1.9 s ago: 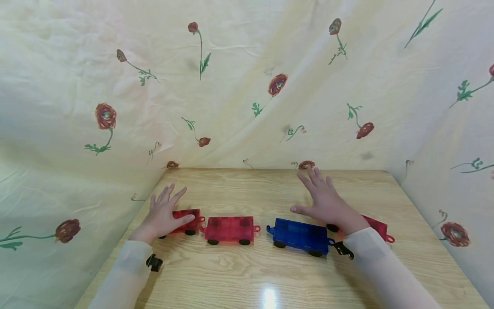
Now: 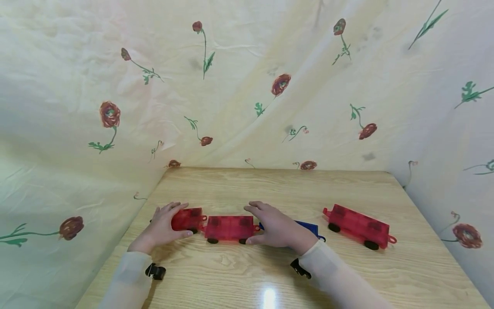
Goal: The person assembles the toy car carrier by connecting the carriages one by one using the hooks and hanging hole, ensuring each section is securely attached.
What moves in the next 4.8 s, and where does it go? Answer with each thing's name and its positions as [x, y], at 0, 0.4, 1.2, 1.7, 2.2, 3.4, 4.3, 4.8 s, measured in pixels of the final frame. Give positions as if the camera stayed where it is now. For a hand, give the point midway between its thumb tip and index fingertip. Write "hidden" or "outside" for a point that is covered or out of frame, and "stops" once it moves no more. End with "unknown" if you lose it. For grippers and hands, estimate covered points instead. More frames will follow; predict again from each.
red toy carriage: [230, 228] [230, 228] [231, 229] [230, 228] [230, 227] [228, 221] stops

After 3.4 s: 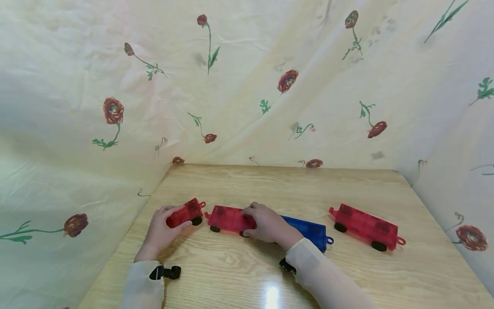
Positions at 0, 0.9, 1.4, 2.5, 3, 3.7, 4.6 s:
left hand: [196, 214] [198, 216] [201, 217] [197, 220] [196, 221] [202, 212] [234, 212]
right hand: [249, 225] [249, 223] [249, 223] [250, 222] [250, 223] [253, 221] [276, 222]

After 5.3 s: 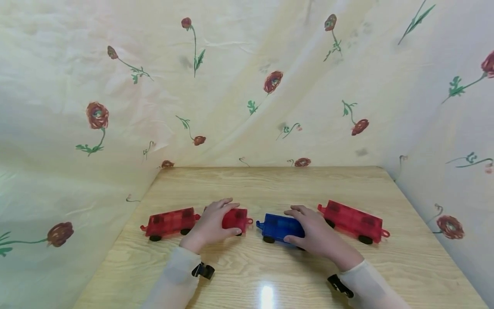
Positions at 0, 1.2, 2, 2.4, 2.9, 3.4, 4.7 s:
left hand: [248, 217] [243, 224] [243, 226] [244, 226] [245, 226] [246, 226] [250, 229]
right hand: [291, 226] [301, 233] [301, 233] unknown

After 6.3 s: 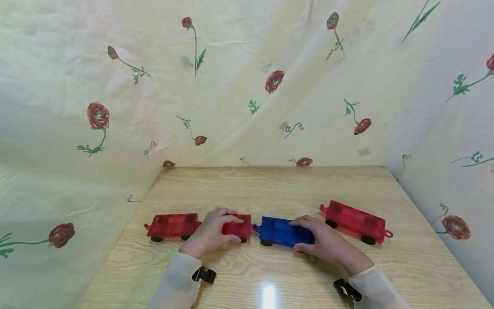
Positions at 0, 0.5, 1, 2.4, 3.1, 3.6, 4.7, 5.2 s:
red toy carriage: [173, 226] [173, 226] [169, 226] [164, 226] [164, 226] [164, 226] [161, 227] [158, 227]
red toy carriage: [228, 226] [228, 226] [225, 226] [217, 227] [217, 227] [217, 227] [213, 228] [210, 231]
blue toy carriage: [287, 233] [285, 233] [282, 232] [275, 232] [275, 232] [275, 232] [272, 234] [269, 238]
left hand: [250, 230] [250, 232] [246, 232] [245, 221] [269, 225] [287, 234] [287, 242] [283, 245]
right hand: [298, 236] [297, 236] [298, 235] [307, 228] [329, 217] [342, 213] [347, 220] [341, 223]

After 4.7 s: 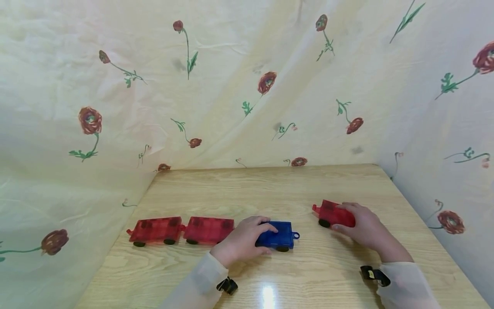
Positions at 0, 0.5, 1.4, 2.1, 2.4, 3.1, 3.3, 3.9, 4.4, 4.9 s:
blue toy carriage: [268, 234] [266, 238] [266, 237] [268, 234] [270, 232] [273, 229] stops
red toy carriage: [347, 220] [341, 222] [336, 226] [335, 228] stops
right hand: [342, 218] [335, 221] [332, 228] [330, 230] stops

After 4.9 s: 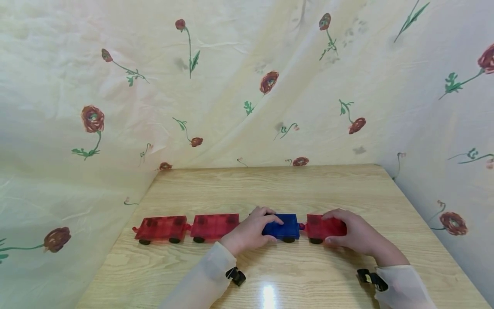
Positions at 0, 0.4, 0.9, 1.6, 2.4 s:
red toy carriage: [162, 228] [162, 228] [167, 228] [172, 228] [173, 228]
red toy carriage: [216, 227] [217, 227] [218, 225] [227, 226] [229, 227]
blue toy carriage: [275, 226] [275, 226] [279, 227] [287, 227] [288, 227]
red toy carriage: [334, 227] [335, 227] [341, 228] [348, 228] [350, 229]
left hand: [289, 232] [289, 232] [274, 231] [241, 226] [231, 227]
right hand: [330, 230] [330, 230] [336, 229] [343, 229] [344, 230]

